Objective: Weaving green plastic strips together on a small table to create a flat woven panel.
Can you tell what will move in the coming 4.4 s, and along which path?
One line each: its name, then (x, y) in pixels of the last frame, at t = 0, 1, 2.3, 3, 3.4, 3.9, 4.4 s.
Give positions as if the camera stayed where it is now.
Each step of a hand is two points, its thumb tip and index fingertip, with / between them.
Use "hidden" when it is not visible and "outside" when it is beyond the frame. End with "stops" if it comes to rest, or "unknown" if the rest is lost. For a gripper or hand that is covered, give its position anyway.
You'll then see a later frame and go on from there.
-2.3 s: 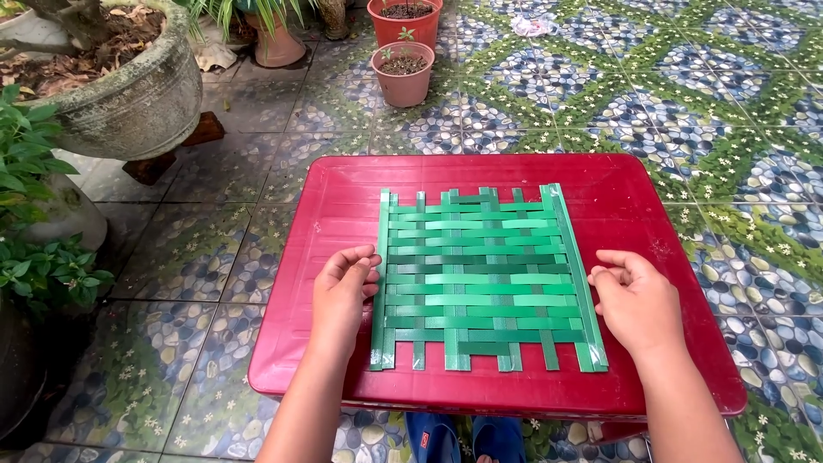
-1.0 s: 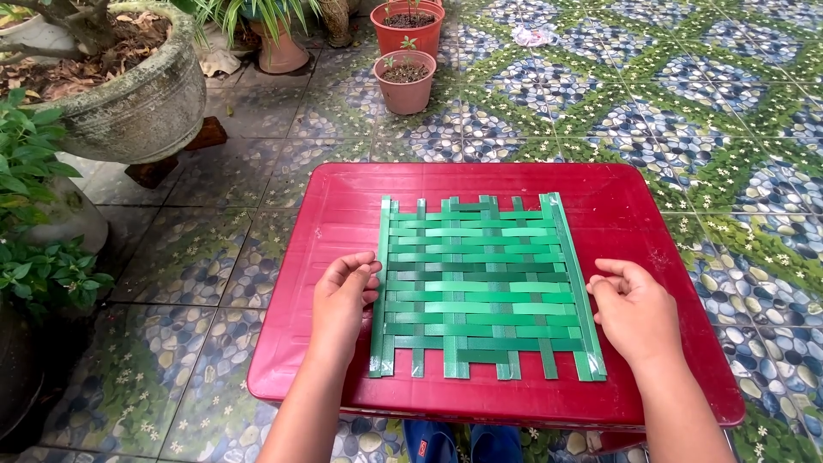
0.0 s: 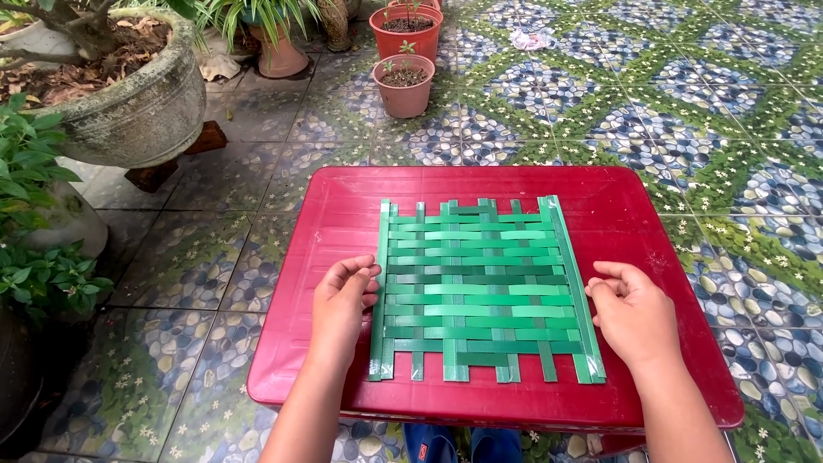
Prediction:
left hand: (366, 271)/(372, 261) (366, 272)/(373, 261) (366, 272)/(372, 260) (350, 316)/(351, 303) (359, 281)/(362, 271) (376, 287)/(376, 274) (381, 283)/(376, 264)

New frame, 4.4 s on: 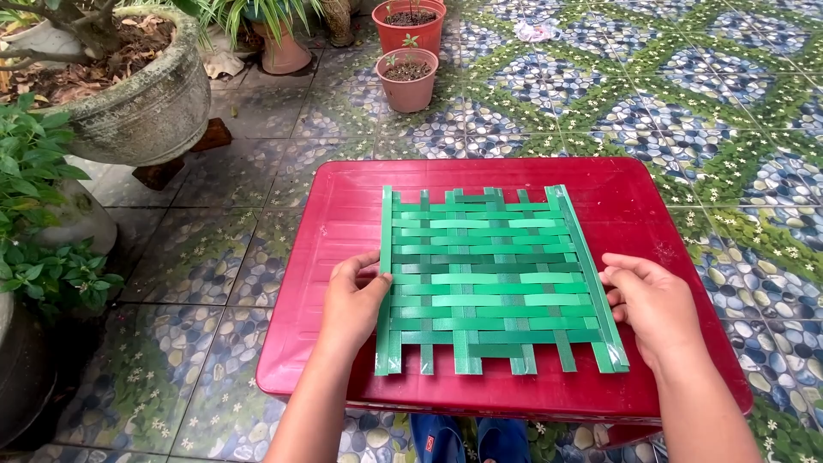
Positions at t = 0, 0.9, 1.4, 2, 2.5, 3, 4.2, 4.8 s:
left hand: (385, 275)/(380, 257) (380, 268)/(381, 247) (374, 265)/(385, 253) (375, 266)/(386, 250) (376, 265)/(387, 250) (376, 267)/(387, 249) (392, 271)/(377, 233) (395, 271)/(376, 233)
right hand: (612, 277)/(601, 257) (598, 277)/(602, 255) (592, 271)/(594, 260) (597, 272)/(593, 260) (595, 269)/(596, 254) (600, 272)/(598, 257) stops

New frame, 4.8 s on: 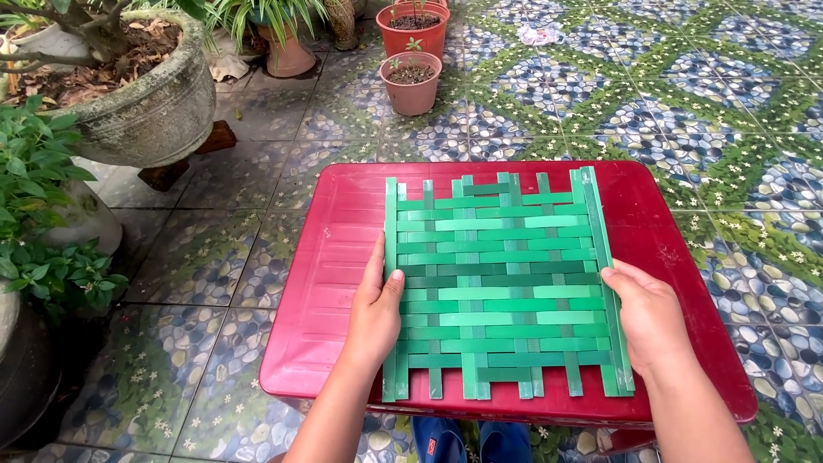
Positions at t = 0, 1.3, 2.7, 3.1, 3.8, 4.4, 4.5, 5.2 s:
left hand: (398, 272)/(379, 235) (372, 264)/(380, 258) (384, 267)/(391, 262) stops

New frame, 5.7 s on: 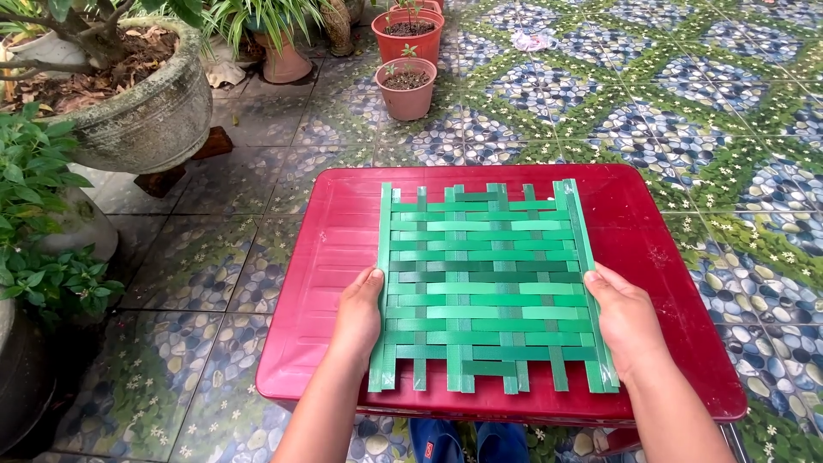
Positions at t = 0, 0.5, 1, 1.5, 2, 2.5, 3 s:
left hand: (383, 269)/(389, 264) (389, 269)/(396, 265) (384, 270)/(393, 263) (373, 269)/(379, 260) (382, 271)/(384, 262) (382, 276)/(397, 274) (390, 287)/(408, 281)
right hand: (600, 278)/(595, 266) (599, 279)/(595, 268) (607, 277)/(601, 266) (610, 281)/(600, 264) (613, 280)/(603, 264) (599, 276)/(593, 260) (643, 258)/(597, 252)

